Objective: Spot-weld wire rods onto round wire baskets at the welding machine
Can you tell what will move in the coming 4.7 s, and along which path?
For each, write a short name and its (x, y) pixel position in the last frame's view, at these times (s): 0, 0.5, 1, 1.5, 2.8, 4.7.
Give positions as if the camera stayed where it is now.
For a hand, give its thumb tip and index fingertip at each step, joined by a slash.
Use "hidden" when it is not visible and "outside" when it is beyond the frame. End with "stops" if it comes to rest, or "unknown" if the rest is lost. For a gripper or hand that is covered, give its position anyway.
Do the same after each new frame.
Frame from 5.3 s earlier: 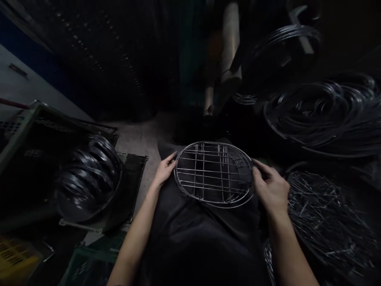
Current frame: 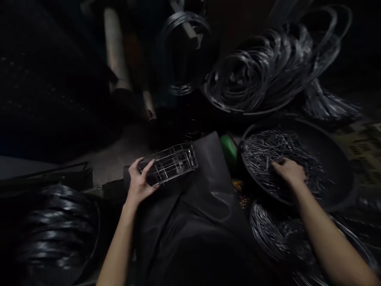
round wire basket: (171, 164) (173, 166) (172, 162) (161, 146) (157, 136) hidden
left hand: (158, 179)/(152, 159) (167, 183)/(156, 157) (161, 178)/(161, 159) (153, 163)/(147, 140) (148, 151)/(141, 123) unknown
right hand: (277, 158)/(280, 162) (210, 176)/(212, 173) (172, 177)/(169, 169) (163, 159)/(155, 156) (157, 140)/(151, 138) (202, 154)/(196, 144)

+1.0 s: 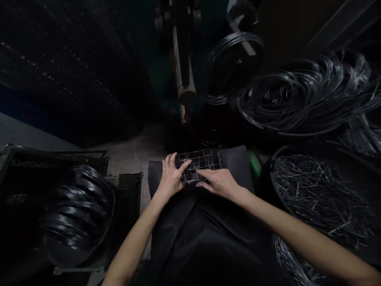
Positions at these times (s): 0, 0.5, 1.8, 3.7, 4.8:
round wire basket: (199, 166) (195, 148) (193, 137) hidden (185, 150)
left hand: (185, 180)/(189, 160) (182, 163)/(183, 140) (179, 150)/(179, 123) unknown
right hand: (198, 180)/(195, 172) (196, 161)/(188, 156) (194, 141)/(187, 139) (237, 163)/(230, 152) (191, 162)/(184, 156)

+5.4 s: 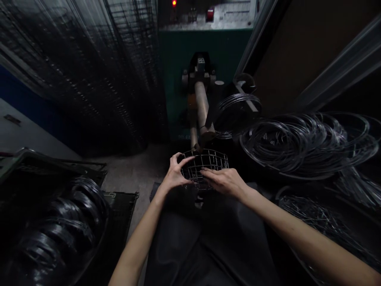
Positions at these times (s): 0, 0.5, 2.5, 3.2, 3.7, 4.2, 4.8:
round wire basket: (204, 169) (203, 169) (206, 152) (206, 152) (198, 155) (200, 163) (202, 172)
short wire rod: hidden hidden hidden hidden (237, 209) (216, 182) hidden
left hand: (196, 185)/(193, 158) (196, 181)/(192, 154) (169, 175)/(165, 173) (180, 171)/(168, 156) (186, 166)/(169, 143) unknown
right hand: (207, 177)/(200, 172) (208, 173)/(200, 168) (317, 216)/(309, 210) unknown

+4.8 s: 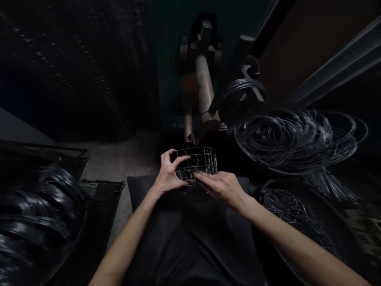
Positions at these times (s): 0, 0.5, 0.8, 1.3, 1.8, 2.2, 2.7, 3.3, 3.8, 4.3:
round wire basket: (195, 167) (197, 160) (196, 159) (192, 162) (191, 152) (190, 149) (187, 146) (187, 159) (192, 161) (188, 158)
left hand: (190, 180)/(188, 157) (191, 174)/(190, 150) (189, 170)/(189, 147) (191, 167)/(188, 142) (188, 154)/(185, 131) (184, 155)/(177, 124) (178, 160)/(157, 131) (177, 176)/(172, 144) (188, 176)/(190, 150) (187, 172)/(189, 146)
right hand: (203, 181)/(195, 174) (203, 172)/(195, 167) (202, 169)/(194, 163) (202, 162)/(194, 157) (204, 147)/(203, 147) (218, 143)/(213, 145) (230, 192)/(229, 193) (184, 170)/(186, 174) (201, 173)/(194, 164) (199, 168)/(192, 160)

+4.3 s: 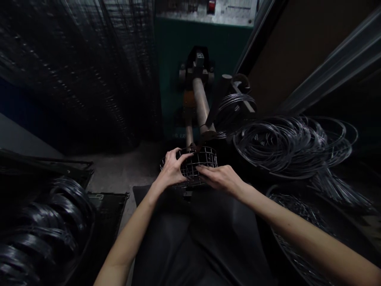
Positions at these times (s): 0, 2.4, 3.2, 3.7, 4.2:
round wire basket: (192, 166) (173, 149) (186, 156) (191, 164) (200, 169)
right hand: (202, 175)/(196, 167) (311, 208)/(309, 206) (275, 194)/(272, 193) (205, 180)/(205, 182) (198, 183)/(195, 172)

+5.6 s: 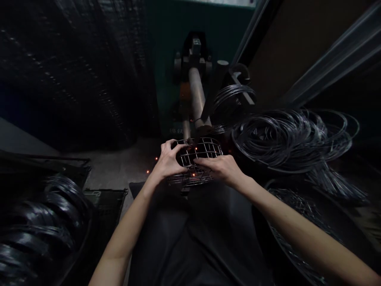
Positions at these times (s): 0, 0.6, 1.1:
round wire basket: (195, 161) (189, 155) (189, 150)
left hand: (187, 169)/(187, 146) (186, 158)/(184, 137) (186, 155)/(181, 131)
right hand: (201, 164)/(193, 160) (203, 152)/(201, 151) (205, 144)/(203, 144)

